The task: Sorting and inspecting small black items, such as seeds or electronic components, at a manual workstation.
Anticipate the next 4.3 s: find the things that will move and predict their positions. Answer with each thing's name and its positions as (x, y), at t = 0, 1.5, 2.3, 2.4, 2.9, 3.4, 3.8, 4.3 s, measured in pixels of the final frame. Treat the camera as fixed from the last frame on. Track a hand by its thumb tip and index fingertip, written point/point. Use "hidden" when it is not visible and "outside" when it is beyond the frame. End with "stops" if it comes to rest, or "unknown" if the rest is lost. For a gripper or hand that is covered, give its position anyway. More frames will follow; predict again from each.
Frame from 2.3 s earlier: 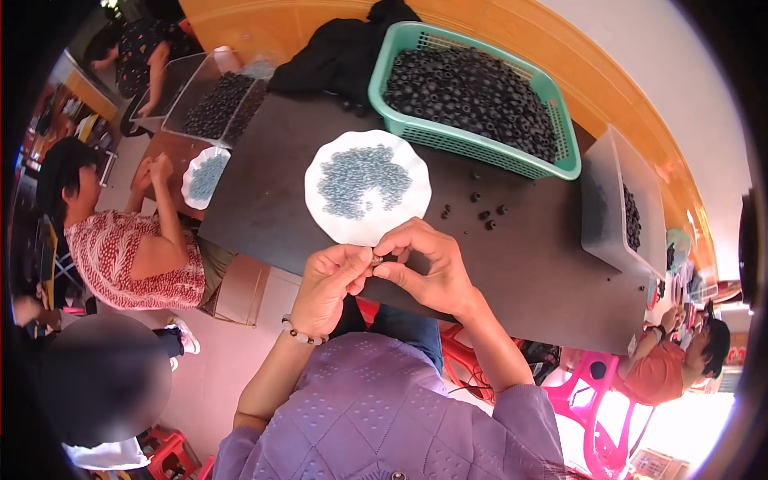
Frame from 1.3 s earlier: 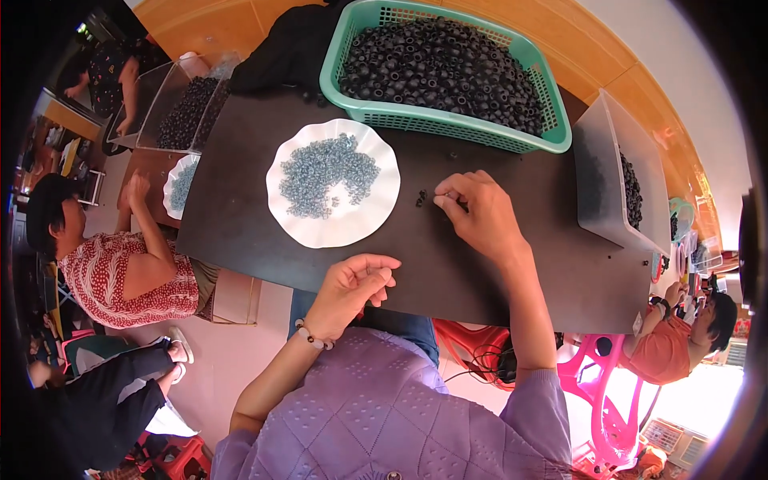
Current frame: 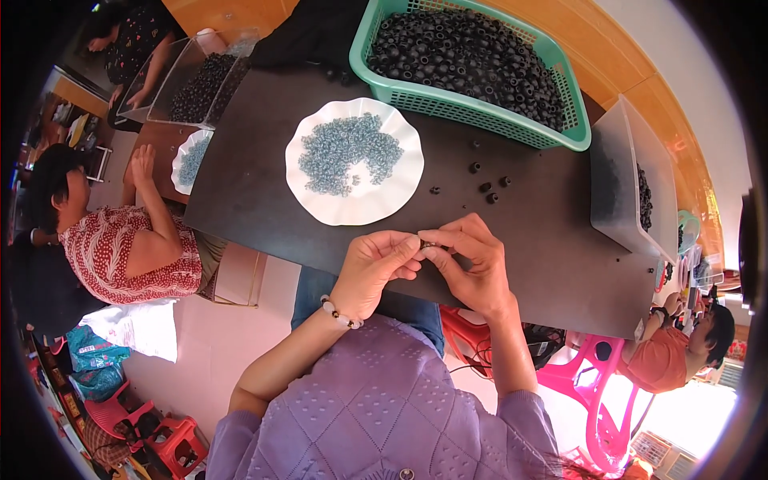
black rounded cap: (485, 187) (485, 187) (485, 187) (485, 187) (485, 187) (455, 213) (421, 242) (371, 293)
small black plug: (425, 246) (459, 249) (459, 216) (461, 217) stops
small translucent blue ring: hidden hidden (427, 230) (427, 230) (427, 230) (429, 239) (431, 247) (382, 295)
left hand: (410, 240)/(419, 242) (433, 246)/(439, 243) (421, 193)/(424, 182) (442, 192)/(447, 181) (468, 177)/(480, 162) (477, 188)/(480, 179) (420, 249)/(427, 227) (362, 299)/(378, 284)
right hand: (434, 250)/(428, 235) (460, 256)/(462, 244) (468, 224)/(469, 212) (469, 227)/(471, 213) (446, 243)/(451, 227) (418, 242)/(422, 232) (437, 251)/(440, 246) (391, 304)/(392, 294)

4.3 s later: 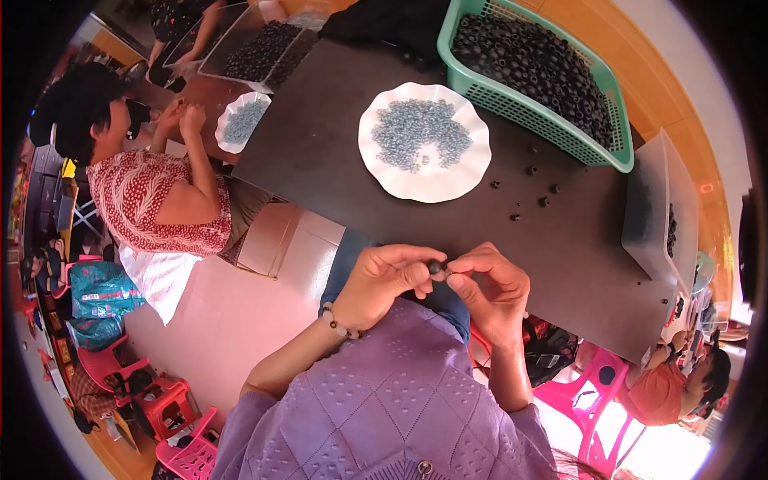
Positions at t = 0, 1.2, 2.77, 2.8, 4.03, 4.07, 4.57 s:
black rounded cap: (433, 266) hidden hidden hidden (457, 247) stops
left hand: (423, 271)/(438, 259) (416, 240)/(429, 235) (430, 273)/(438, 272) (432, 270)/(440, 272) (444, 243)/(460, 250) stops
right hand: (450, 280)/(453, 269) (434, 244)/(433, 240) (440, 281)/(442, 267) (443, 280)/(446, 266) (539, 222)/(539, 213) (538, 222)/(537, 214) (524, 223)/(524, 213)

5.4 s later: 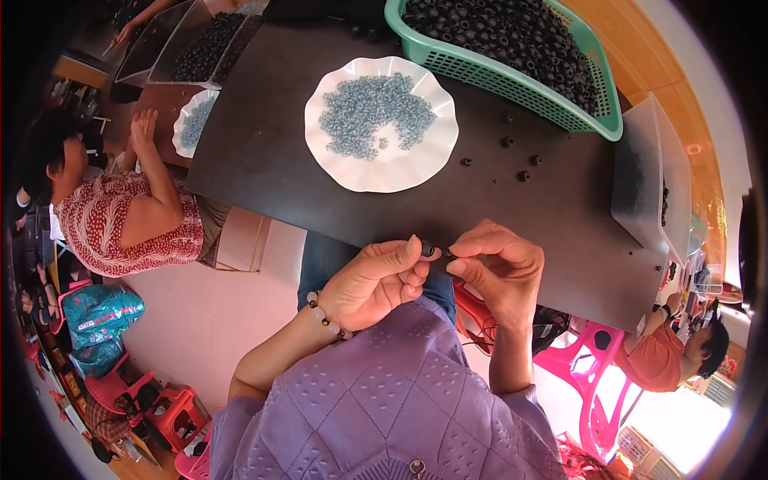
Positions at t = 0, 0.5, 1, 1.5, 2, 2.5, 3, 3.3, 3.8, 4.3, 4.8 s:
black rounded cap: (427, 250) (431, 263) (436, 273) (443, 282) (440, 278) (442, 294) (439, 295) (441, 306) (449, 341) (469, 239) (487, 249)
small black plug: (449, 253) (441, 268) (443, 278) (452, 290) (447, 287) hidden hidden hidden hidden hidden hidden
left hand: (408, 237)/(428, 255) (414, 250)/(423, 269) (420, 259)/(424, 280) (418, 268)/(435, 280) (418, 276)/(432, 272) (426, 288)/(437, 285) (420, 288)/(433, 298) (432, 303)/(437, 310) (441, 344)/(446, 335) (446, 232)/(460, 247) (467, 239)/(478, 255)
right hand: (448, 267)/(458, 250) (446, 278)/(452, 262) (445, 288)/(451, 269) (447, 303)/(437, 270) (440, 300)/(437, 261) (436, 316)/(432, 275) (435, 308)/(427, 281) (435, 316)/(429, 289) (439, 347)/(436, 327) (482, 253)/(456, 226) (509, 259)/(486, 230)

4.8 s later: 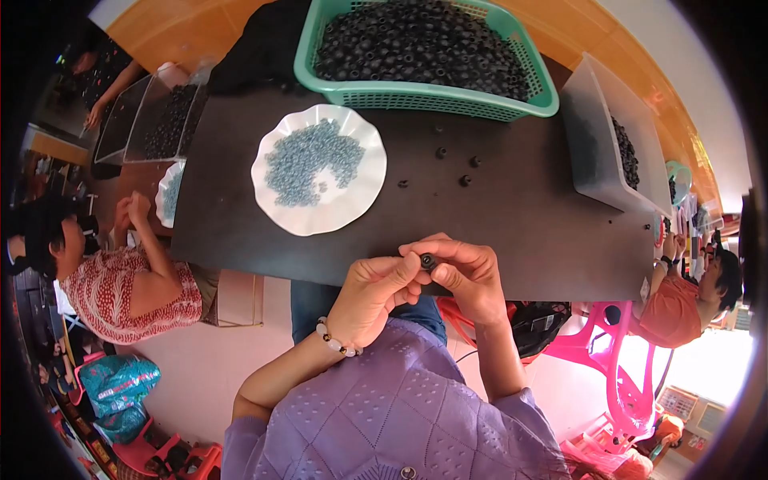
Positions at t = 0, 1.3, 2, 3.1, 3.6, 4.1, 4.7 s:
left hand: (406, 257)/(423, 269) (391, 253)/(410, 260) (388, 258)/(408, 264) stops
right hand: (445, 266)/(422, 244) (504, 121)/(503, 122) (448, 37)/(441, 32) (412, 48)/(416, 45) (418, 33)/(425, 37) (416, 36)/(417, 36) (428, 38)/(425, 40)

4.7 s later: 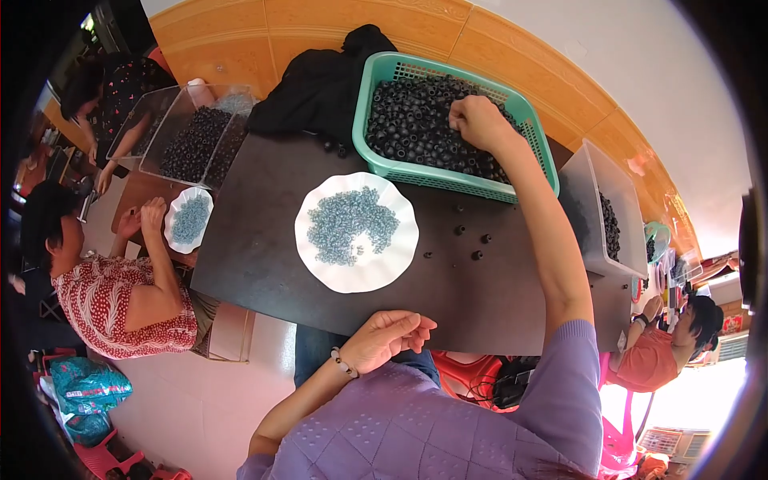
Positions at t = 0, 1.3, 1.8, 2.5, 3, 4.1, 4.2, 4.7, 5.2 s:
black rounded cap: hidden hidden hidden (449, 246) (449, 246) (436, 329) (431, 332) (414, 337) (412, 340)
right hand: (460, 122)/(456, 123) (443, 134)/(450, 134) (473, 211)/(471, 198) (466, 269)/(465, 248) (487, 254)/(487, 243) (444, 335)/(442, 321) (435, 341)/(436, 325) (422, 348)/(425, 329) (419, 349)/(418, 333)

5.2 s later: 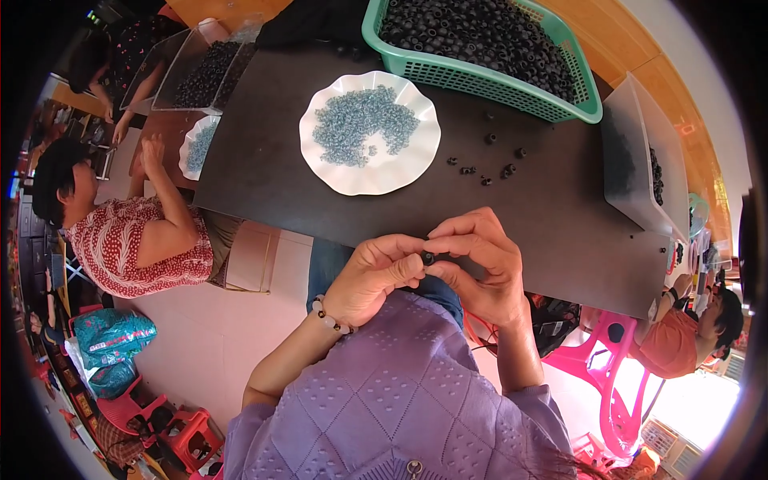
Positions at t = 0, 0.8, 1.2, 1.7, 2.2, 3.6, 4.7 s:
black rounded cap: (427, 257) (384, 240) (365, 238) (362, 233) (360, 231) (376, 204) (399, 240)
small translucent blue ring: hidden hidden hidden hidden hidden (384, 193) (399, 240)
left hand: (413, 256)/(429, 248) (368, 237)/(388, 239) (348, 237)/(367, 236) (344, 232)/(365, 233) (344, 229)/(364, 232) (348, 204)/(374, 203) (386, 238)/(406, 237)
right hand: (434, 267)/(434, 245) (415, 203)/(410, 191) (388, 156)/(385, 147) (403, 148)/(394, 139) (407, 133)/(393, 124) (391, 184)/(388, 177) (502, 194)/(499, 184)

